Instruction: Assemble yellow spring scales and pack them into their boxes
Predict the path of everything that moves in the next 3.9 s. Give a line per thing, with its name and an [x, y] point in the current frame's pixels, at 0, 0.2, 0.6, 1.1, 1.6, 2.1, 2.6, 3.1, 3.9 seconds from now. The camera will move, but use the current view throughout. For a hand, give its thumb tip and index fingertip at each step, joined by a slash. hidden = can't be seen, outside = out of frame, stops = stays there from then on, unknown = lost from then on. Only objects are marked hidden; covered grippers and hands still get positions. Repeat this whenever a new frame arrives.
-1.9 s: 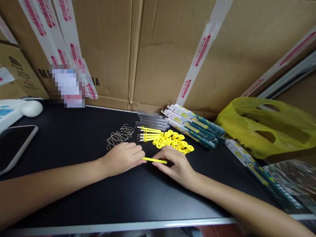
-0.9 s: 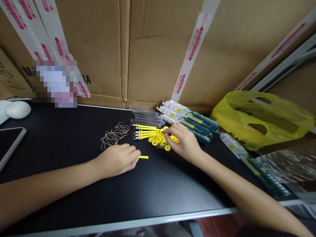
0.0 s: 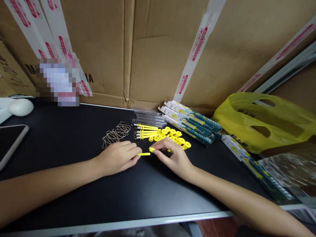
yellow scale rod with spring: [140, 155] [140, 156] [140, 157] [141, 156] [140, 162] stops
yellow round cap: [152, 150] [149, 153] [149, 158] [153, 157] [148, 162] [139, 159] hidden hidden hidden
left hand: [138, 155]/[137, 157] [138, 156]/[137, 158] [140, 159]/[139, 157] [140, 158]/[140, 156] [141, 163]/[143, 159] [141, 163]/[143, 155] [142, 163]/[142, 158] [141, 163]/[140, 162] [141, 163]/[140, 161]
right hand: [155, 151]/[154, 151] [152, 158]/[152, 158] [149, 164]/[149, 155] [153, 161]/[153, 155] [149, 165]/[151, 161] [147, 165]/[144, 160] [147, 163]/[149, 164] [130, 130]/[130, 131] [127, 126]/[125, 127]

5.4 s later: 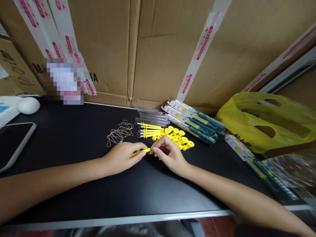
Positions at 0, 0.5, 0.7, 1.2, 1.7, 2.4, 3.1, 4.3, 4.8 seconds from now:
yellow scale rod with spring: [136, 155] [137, 155] [137, 155] [144, 152] [144, 155] [142, 156] [137, 160] [141, 160] [145, 158]
metal wire hook: [150, 152] [147, 157] [148, 157] [149, 154] [148, 157] [145, 161] [145, 163] [147, 162] [148, 162]
left hand: [144, 153]/[148, 154] [145, 156]/[140, 160] [146, 157]/[141, 161] [144, 152]/[143, 159] [144, 156]/[143, 163] [144, 157]/[137, 162] [144, 162]/[138, 166] [143, 161]/[138, 164] [146, 160]/[138, 166]
right hand: [154, 149]/[157, 151] [149, 158]/[152, 160] [150, 157]/[153, 160] [151, 154]/[153, 156] [150, 157]/[153, 160] [149, 157]/[155, 163] [149, 160]/[155, 165] [149, 160]/[152, 165] [150, 159]/[155, 164]

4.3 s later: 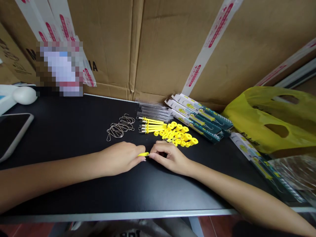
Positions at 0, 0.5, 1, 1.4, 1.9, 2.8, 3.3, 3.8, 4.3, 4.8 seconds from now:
left hand: [144, 157]/[138, 159] [147, 156]/[138, 161] [145, 156]/[138, 162] [144, 156]/[137, 160] [144, 157]/[138, 161] [146, 155]/[139, 162] [145, 153]/[140, 165] [146, 153]/[142, 163] [146, 152]/[140, 163] [144, 156]/[142, 166]
right hand: [150, 156]/[152, 161] [150, 155]/[156, 160] [150, 154]/[154, 159] [149, 153]/[153, 158] [148, 154]/[154, 158] stops

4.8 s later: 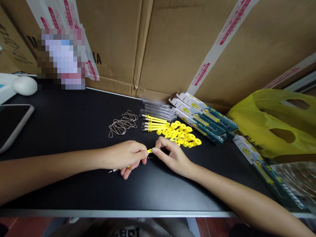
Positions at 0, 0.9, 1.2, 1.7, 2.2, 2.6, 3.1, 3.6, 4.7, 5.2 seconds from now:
left hand: [147, 155]/[145, 164] [149, 152]/[144, 159] [152, 152]/[144, 161] [152, 150]/[146, 157] [152, 153]/[145, 159] [152, 153]/[146, 159] [154, 152]/[148, 156] [151, 153]/[146, 158] [152, 154]/[145, 163] [152, 154]/[145, 163]
right hand: [153, 150]/[159, 155] [154, 149]/[160, 158] [154, 148]/[161, 156] [154, 148]/[162, 156] [153, 147]/[160, 155] [153, 147]/[159, 155] [153, 144]/[159, 152] [155, 156]/[163, 161] [153, 151]/[160, 157] [151, 150]/[158, 156]

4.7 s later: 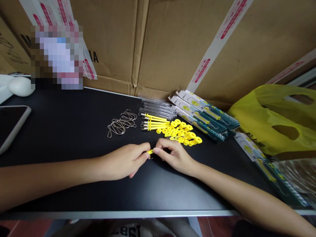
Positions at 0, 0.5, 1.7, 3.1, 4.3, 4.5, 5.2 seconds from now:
yellow scale rod with spring: [149, 153] [148, 153] [151, 151] [155, 137] [144, 144] stops
yellow round cap: hidden hidden hidden [155, 137] [143, 163] stops
metal wire hook: [152, 156] [151, 156] hidden [160, 170] [152, 168] stops
left hand: [151, 154]/[144, 163] [151, 154]/[144, 164] [156, 153]/[148, 165] [154, 134]/[152, 130] [151, 137]/[151, 127] [152, 139]/[152, 129] [153, 142]/[153, 131]
right hand: [153, 151]/[159, 157] [150, 150]/[157, 156] [154, 150]/[159, 158] [151, 158]/[152, 165] [157, 149]/[158, 158] [172, 134]/[169, 135] [174, 133]/[174, 134]

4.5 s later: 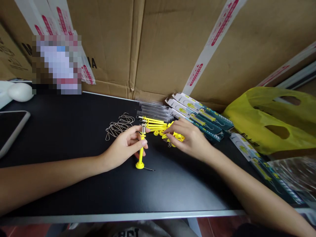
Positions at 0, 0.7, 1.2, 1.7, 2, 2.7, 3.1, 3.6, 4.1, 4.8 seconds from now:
yellow scale rod with spring: [142, 146] [143, 146] [140, 151] [134, 157] [133, 158] stops
yellow round cap: [140, 165] [140, 166] [132, 169] [120, 173] [118, 174] stops
metal wire hook: [149, 169] [149, 168] [141, 175] [127, 180] [125, 182] [124, 183] [124, 183] [122, 183] [122, 184] [121, 187]
yellow ring handle: hidden [171, 136] [159, 142] [160, 143] [157, 147] [155, 148] [155, 148] [157, 155] [156, 157] [156, 158]
left hand: [148, 141]/[149, 131] [150, 144]/[150, 134] [151, 149]/[150, 140] [148, 144]/[149, 152] [148, 145]/[147, 155] [149, 147]/[146, 157] [149, 147]/[144, 158] [150, 148]/[142, 159] [151, 149]/[143, 160] [150, 148]/[145, 159]
right hand: [168, 136]/[165, 137] [170, 135]/[171, 136] [161, 143]/[160, 143] [159, 144]/[160, 143] [158, 147]/[157, 148] [156, 149]/[155, 149] [155, 150]/[156, 148] [155, 150]/[156, 150] [153, 151]/[156, 150] [153, 157]/[157, 153]

